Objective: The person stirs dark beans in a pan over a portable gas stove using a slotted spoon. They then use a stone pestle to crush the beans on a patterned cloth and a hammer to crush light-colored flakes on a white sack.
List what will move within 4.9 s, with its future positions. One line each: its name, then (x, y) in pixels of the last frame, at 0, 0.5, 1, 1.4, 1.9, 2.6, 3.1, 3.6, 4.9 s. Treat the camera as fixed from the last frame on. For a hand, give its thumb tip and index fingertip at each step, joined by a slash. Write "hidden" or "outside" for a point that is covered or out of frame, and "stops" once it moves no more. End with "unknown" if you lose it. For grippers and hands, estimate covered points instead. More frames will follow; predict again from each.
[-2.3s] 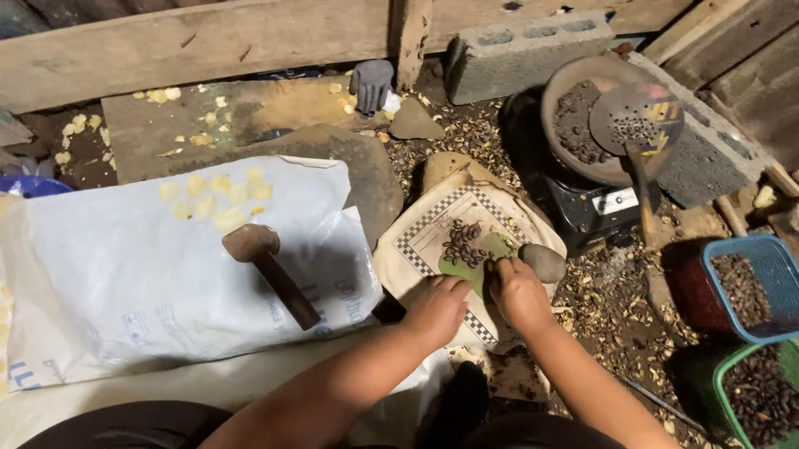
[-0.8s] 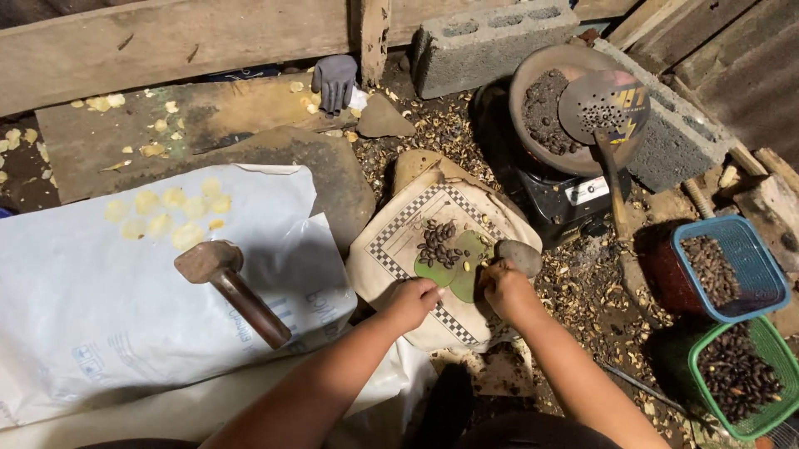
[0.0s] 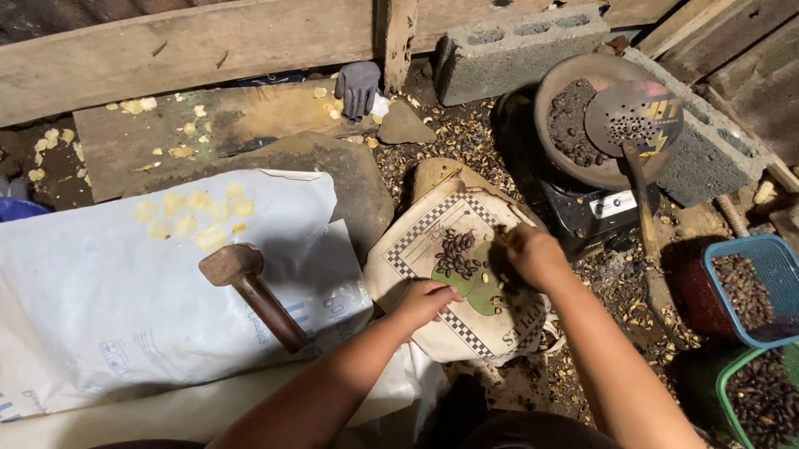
handful of pale kernels: hidden hidden (434, 295) (440, 305) (434, 305) (449, 303) (428, 298) (444, 308) (454, 294)
left hand: (453, 293)/(459, 301) (443, 280)/(452, 288) (434, 274)/(452, 281) (437, 283)/(443, 295) (441, 286)/(445, 296) (445, 281)/(460, 290) (437, 279)/(441, 283) (441, 283)/(449, 294) (445, 281)/(459, 283)
right hand: (509, 253)/(513, 240) (515, 248)/(524, 244) (492, 272)/(490, 268) (515, 236)/(515, 236) (515, 277)/(508, 274) (504, 281)/(502, 277) (495, 280)/(493, 272) (501, 280)/(499, 270) (464, 303)/(462, 274)

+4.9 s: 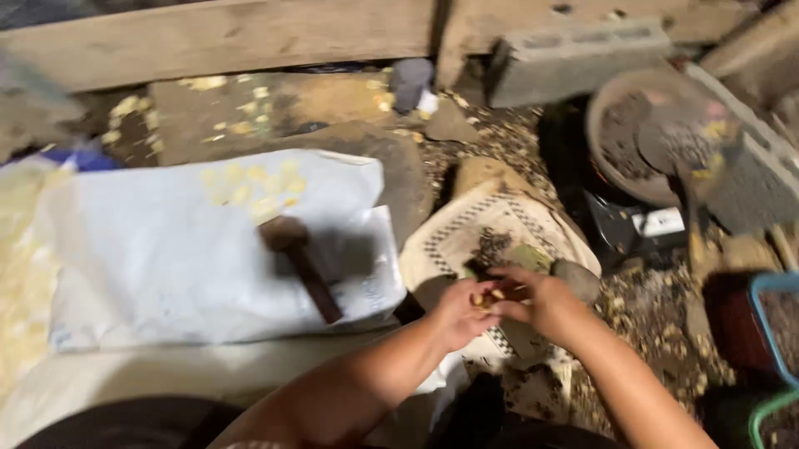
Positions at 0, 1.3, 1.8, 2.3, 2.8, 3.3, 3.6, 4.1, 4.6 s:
hammer with a heavy block head: (297, 259) (383, 239) (388, 175) (361, 185) (349, 189) (332, 179) (333, 164) (335, 161) (338, 129)
handful of pale kernels: (487, 298) hidden hidden hidden hidden hidden hidden (270, 201) hidden
left hand: (480, 285)/(493, 289) (291, 192)/(298, 182) (337, 194)/(343, 172) (282, 201)/(285, 193) (280, 206)/(281, 195) (309, 195)/(313, 190) (276, 208)/(272, 198) (277, 202)/(272, 198) (318, 173)/(314, 169)
right hand: (501, 306)/(501, 278) (384, 260)/(406, 240) (380, 201)/(394, 199) (364, 206)/(389, 202) (358, 213)/(379, 202) (353, 199)/(365, 195) (342, 187)/(367, 189) (341, 188)/(366, 181) (340, 160)/(358, 152)

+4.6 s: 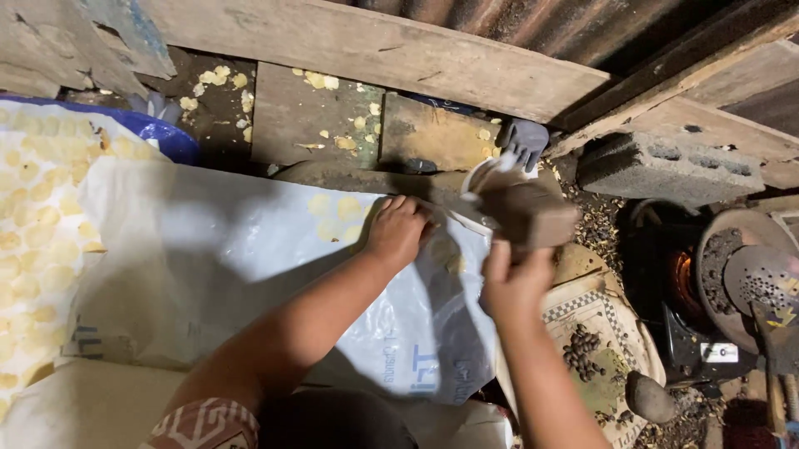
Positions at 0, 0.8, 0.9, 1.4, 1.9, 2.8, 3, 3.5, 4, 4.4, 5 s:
hammer with a heavy block head: (524, 221) (470, 208) (470, 218) (470, 222) (471, 223) (452, 289) (475, 275) (513, 260) (453, 260) (446, 257) (512, 259)
left hand: (428, 224)/(423, 217) (407, 273)/(415, 262) (405, 269)/(413, 262) (354, 174)/(350, 145) (384, 255)/(392, 247) (388, 261)/(398, 240) (390, 261)/(392, 254) (423, 272)/(420, 264) (381, 270)/(385, 262) (364, 270)/(370, 259) (400, 259)/(402, 239)
right hand: (488, 238)/(503, 231) (456, 226)/(476, 225) (456, 236)/(481, 236) (462, 237)/(486, 240) (462, 249)/(484, 251) (446, 306)/(470, 298) (460, 297)/(479, 298) (486, 297)/(503, 302) (448, 283)/(470, 281) (441, 283)/(464, 284) (480, 285)/(489, 282)

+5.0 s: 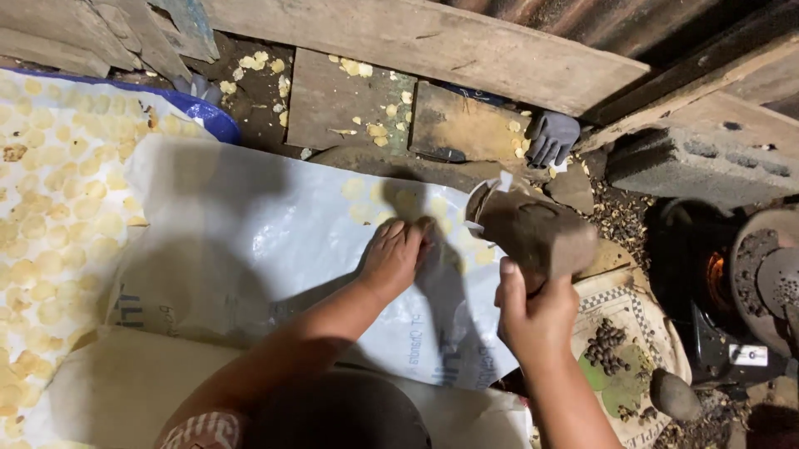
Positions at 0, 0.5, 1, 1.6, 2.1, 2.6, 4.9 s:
hammer with a heavy block head: (534, 243) (461, 229) (462, 218) (404, 226) (391, 215) (403, 257) (415, 295)
slotted metal spoon: (782, 297) (782, 297) hidden hidden hidden hidden outside
dark roasting beans with sand: (749, 269) (749, 269) hidden hidden hidden hidden (787, 302)
left hand: (421, 245)/(424, 225) (381, 249)/(383, 235) (373, 250)/(369, 229) (341, 246)/(332, 223) (336, 244)/(333, 225) (354, 255)/(342, 225) (398, 345)/(407, 337)
right hand: (503, 268)/(511, 265) (451, 254)/(473, 252) (446, 249)/(468, 252) (397, 251)/(422, 247) (383, 240)/(411, 234) (400, 287)/(423, 275) (787, 407)/(773, 394)

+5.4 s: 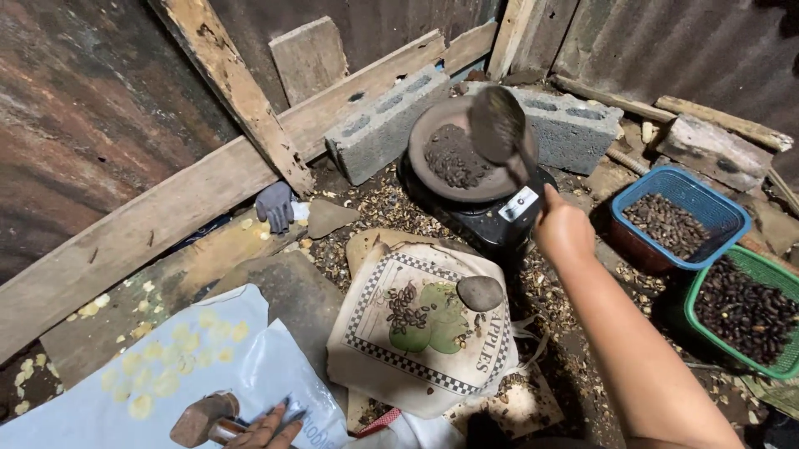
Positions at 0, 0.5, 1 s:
slotted metal spoon: (503, 140) (483, 136) (487, 148)
left hand: (287, 439)/(297, 422) outside/(297, 432) outside/(301, 436)
right hand: (541, 210)/(543, 187) (531, 219)/(533, 197) (534, 222)/(530, 200)

